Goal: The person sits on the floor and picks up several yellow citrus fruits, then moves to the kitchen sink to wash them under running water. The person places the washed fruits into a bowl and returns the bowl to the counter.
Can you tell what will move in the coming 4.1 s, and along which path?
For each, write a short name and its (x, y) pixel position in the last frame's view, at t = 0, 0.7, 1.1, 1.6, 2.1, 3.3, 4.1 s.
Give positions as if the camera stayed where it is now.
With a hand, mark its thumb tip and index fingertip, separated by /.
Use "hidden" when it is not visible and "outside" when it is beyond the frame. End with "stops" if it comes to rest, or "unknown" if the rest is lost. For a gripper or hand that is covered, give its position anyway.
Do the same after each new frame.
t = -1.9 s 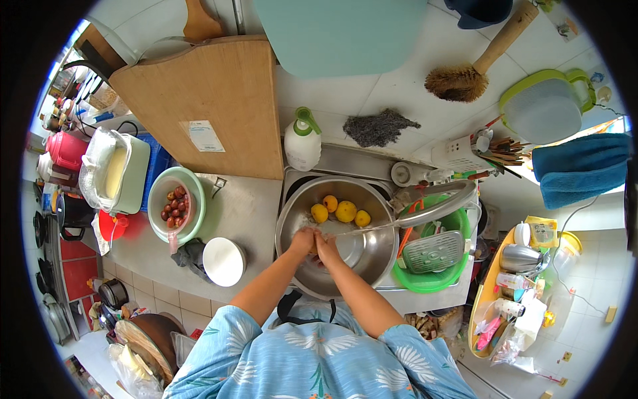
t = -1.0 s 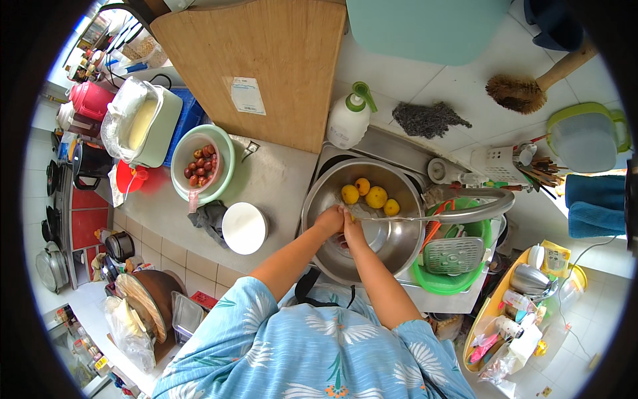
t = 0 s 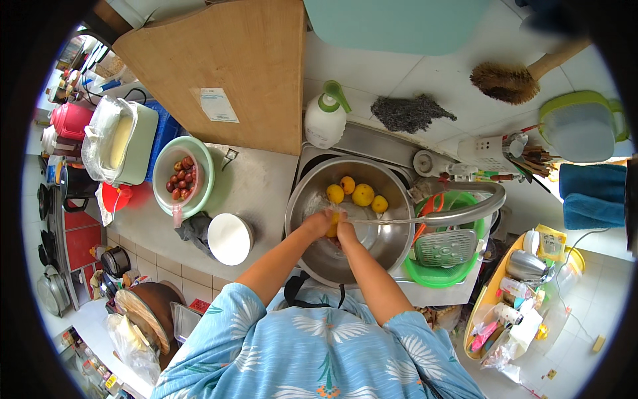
yellow citrus fruit with green patch: (333, 223) (325, 217) (330, 222) (327, 223) (332, 224) (393, 205) (386, 293)
left hand: (336, 214)/(328, 216) (324, 204)/(329, 206) (329, 208)/(330, 210) (324, 211)/(325, 210) (335, 213)/(332, 211) (395, 202)/(396, 188) (355, 253)/(380, 267)
right hand: (339, 210)/(329, 226) (332, 211)/(320, 224) (336, 211)/(322, 230) (361, 209)/(360, 214) (358, 219)/(358, 214) (415, 193)/(395, 191) (409, 299)/(391, 261)

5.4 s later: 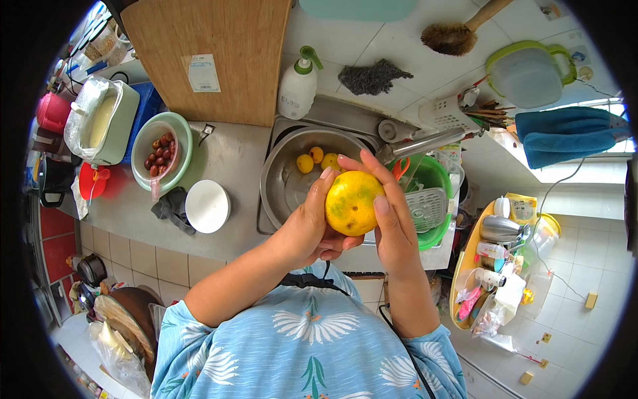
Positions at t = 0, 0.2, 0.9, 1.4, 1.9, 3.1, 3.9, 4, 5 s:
yellow citrus fruit with green patch: (355, 202) (356, 203) (345, 201) (288, 199) (285, 195) (332, 197) (332, 177) (330, 179) (322, 206)
left hand: (326, 164)/(367, 207) (324, 167)/(360, 210) (346, 191)/(345, 188) (285, 190)/(284, 189) (285, 187)/(279, 184) (320, 181)/(330, 189) (297, 173)/(302, 172) (296, 172)/(302, 170) (289, 217)/(290, 208)
right hand: (376, 198)/(363, 156) (355, 222)/(364, 157) (358, 186)/(346, 178) (336, 201)/(333, 201) (309, 176)/(302, 178) (331, 190)/(325, 187) (325, 194)/(336, 172) (324, 196)/(334, 174) (316, 207)/(326, 192)

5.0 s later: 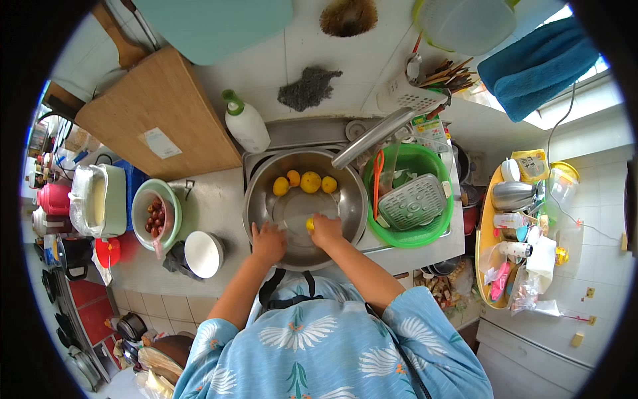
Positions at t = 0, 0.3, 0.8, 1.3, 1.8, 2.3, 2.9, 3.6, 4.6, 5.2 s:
yellow citrus fruit with green patch: (311, 225) (311, 222) (313, 220) (315, 204) (323, 207) (320, 206) (185, 200) (172, 208) stops
yellow citrus fruit: (329, 185) (329, 185) (329, 185) (329, 185) (329, 185) (329, 185) (329, 185) (329, 185) (287, 216) (293, 216)
pink plastic scoop of small red fruits: (151, 215) (151, 215) (151, 215) (151, 215) (151, 215) (156, 208) (134, 243) (147, 263) (139, 264) (139, 264)
left hand: (284, 244)/(283, 235) (289, 239)/(286, 223) (292, 238)/(288, 222) (306, 232)/(297, 215) (278, 236)/(278, 222) (167, 235)/(159, 241) (147, 278)/(144, 277) (162, 283)/(161, 287) (288, 217)/(291, 215) (285, 210)/(297, 211)
right hand: (305, 228)/(312, 212) (311, 230)/(315, 213) (311, 227)/(320, 198) (312, 214)/(312, 194) (320, 220)/(320, 199) (314, 207)/(323, 191) (182, 205)/(187, 188) (258, 186)/(252, 178) (293, 210)/(290, 212) (301, 211)/(298, 207)

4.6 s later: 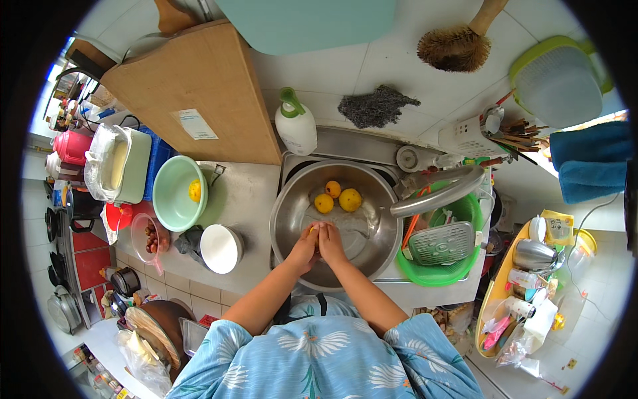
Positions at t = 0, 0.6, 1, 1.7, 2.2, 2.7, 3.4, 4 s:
yellow citrus fruit: (315, 228) (321, 232) (336, 247) (341, 287) (370, 278) (371, 282) (355, 291) (348, 275)
left hand: (315, 230)/(318, 228) (314, 220)/(325, 225) (337, 238)/(352, 235) (327, 278)/(353, 252) (345, 295)/(366, 255) (354, 298)/(371, 263) (334, 290)/(356, 262) (330, 250)/(354, 266)
right hand: (322, 223)/(318, 223) (331, 229)/(329, 223) (347, 239)/(337, 232) (361, 293)/(337, 267) (395, 283)/(362, 252) (406, 289)/(364, 264) (352, 308)/(348, 268) (344, 289)/(339, 259)

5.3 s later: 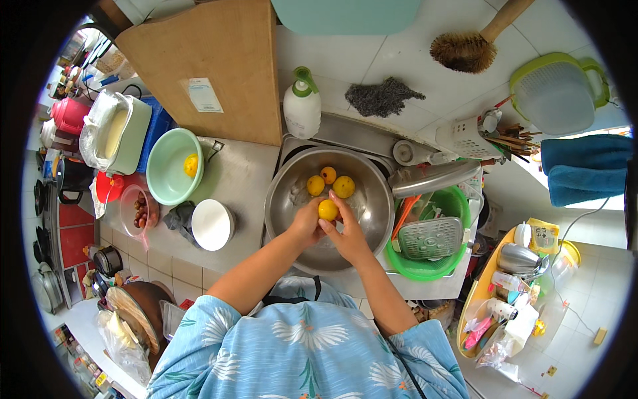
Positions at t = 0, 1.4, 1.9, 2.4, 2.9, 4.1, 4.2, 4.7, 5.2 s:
yellow citrus fruit: (328, 209) (294, 207) (184, 186) stops
yellow citrus fruit: (315, 186) (315, 186) (315, 186) (317, 185) (298, 219) (338, 228) (333, 226) (336, 244) (339, 261)
left hand: (322, 195)/(333, 201) (308, 254)/(304, 248) (299, 245)/(300, 233) (301, 243)/(303, 227) (303, 214)/(302, 210) (327, 213)/(344, 215) (329, 214)/(348, 223) (317, 217)/(345, 246) (314, 227)/(348, 253)
right hand: (326, 217)/(331, 198) (290, 210)/(297, 194) (190, 189)/(186, 184) (311, 201)/(310, 187) (346, 202)/(341, 207) (332, 219)/(329, 209) (346, 214)/(331, 211) (334, 234)/(339, 213) (342, 254)/(330, 226)

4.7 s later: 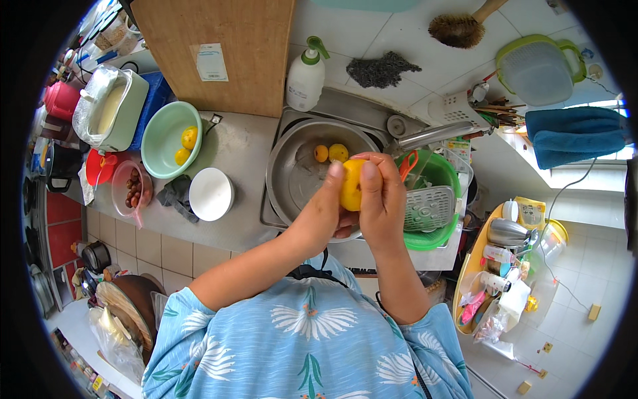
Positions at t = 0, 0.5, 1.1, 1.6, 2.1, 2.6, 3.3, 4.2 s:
yellow citrus fruit: (355, 185) (363, 195) (372, 204) (369, 210) (364, 193) (372, 200) (376, 212) (380, 215)
left hand: (334, 162)/(360, 193) (335, 168)/(364, 196) (347, 186)/(365, 202) (347, 180)/(364, 203) (363, 188)/(362, 166) (364, 203)/(378, 179) (369, 224)/(384, 195) (365, 220)/(385, 197)
right hand: (354, 174)/(355, 159) (367, 185)/(353, 161) (348, 209)/(363, 181) (355, 224)/(364, 190) (389, 183)/(368, 169) (358, 219)/(372, 177) (361, 243)/(381, 197) (356, 231)/(380, 203)

